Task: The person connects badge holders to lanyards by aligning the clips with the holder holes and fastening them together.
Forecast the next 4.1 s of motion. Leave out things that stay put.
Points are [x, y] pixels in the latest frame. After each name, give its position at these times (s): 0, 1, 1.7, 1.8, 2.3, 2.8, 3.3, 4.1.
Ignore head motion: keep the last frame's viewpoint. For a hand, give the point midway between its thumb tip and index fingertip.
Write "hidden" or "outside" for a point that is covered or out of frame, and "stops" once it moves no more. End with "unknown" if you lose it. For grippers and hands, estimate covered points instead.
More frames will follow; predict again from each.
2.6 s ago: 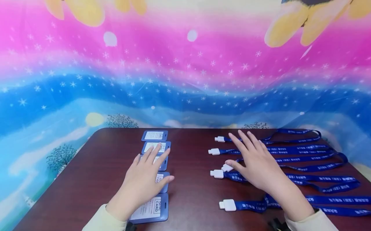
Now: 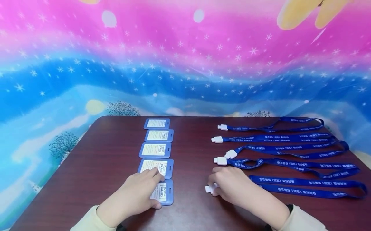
blue badge holder: [158, 192] [166, 192] [166, 193] [166, 193] [165, 193] [165, 192] [167, 196] [164, 197]
blue lanyard with white clip: [290, 186] [269, 184] [273, 186] [274, 188] [272, 188] [275, 191] [290, 197] [290, 197]
left hand: [163, 195] [174, 194] [174, 194] [173, 194] [173, 193] [173, 193] [175, 191] [170, 178]
right hand: [215, 192] [190, 193] [191, 189] [190, 190] [188, 192] [187, 191] [193, 176] [222, 165]

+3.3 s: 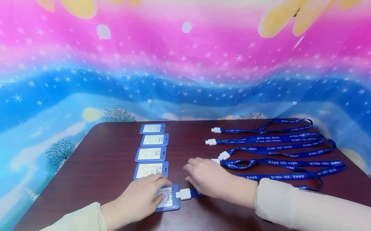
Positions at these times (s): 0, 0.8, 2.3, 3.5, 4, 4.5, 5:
blue badge holder: [151, 171] [151, 171] [162, 172] stops
blue lanyard with white clip: [278, 163] [278, 164] [274, 163] [256, 160] [252, 160] [250, 160] [268, 163]
left hand: [170, 192] [164, 180] [170, 173] stops
right hand: [187, 177] [215, 166] [207, 165] [186, 168] [183, 170] [182, 171] [198, 159]

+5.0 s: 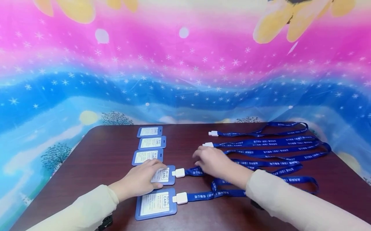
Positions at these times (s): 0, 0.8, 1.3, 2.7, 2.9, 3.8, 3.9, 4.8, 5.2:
blue badge holder: [148, 157] [148, 157] [148, 157] [161, 157] stops
blue lanyard with white clip: [275, 155] [275, 156] [269, 155] [264, 157] [264, 157] [249, 156] [247, 156] [242, 156] [241, 156]
left hand: [167, 178] [168, 174] [164, 167] [170, 157] stops
right hand: [195, 162] [217, 155] [207, 157] [201, 157] [200, 157] [188, 157] [186, 158] [183, 158] [182, 159]

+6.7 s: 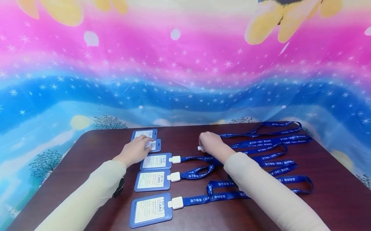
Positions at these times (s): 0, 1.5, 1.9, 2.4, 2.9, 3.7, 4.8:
blue badge holder: [148, 146] [159, 147] stops
blue lanyard with white clip: [260, 142] [246, 143] [239, 143] [235, 143] [235, 143] [233, 143] [240, 143]
left hand: [153, 145] [167, 146] stops
right hand: [204, 149] [189, 147] [180, 145] [174, 144] [176, 144] [174, 146] [187, 135]

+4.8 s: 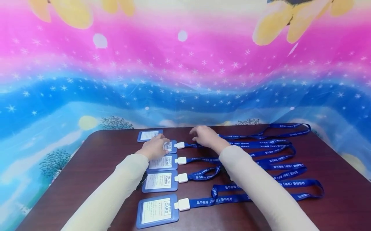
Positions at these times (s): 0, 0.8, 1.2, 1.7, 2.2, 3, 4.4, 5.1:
blue badge holder: [150, 135] [150, 135] [151, 134] [158, 134] [165, 134] stops
blue lanyard with white clip: [261, 134] [263, 134] [263, 133] [263, 133] [263, 133] [256, 132] [228, 129] [225, 129]
left hand: [171, 146] [160, 138] [155, 131] [159, 132] [169, 130] [170, 133] stops
right hand: [193, 137] [215, 136] [214, 136] [215, 138] [215, 138] [209, 137] [180, 134] [178, 133]

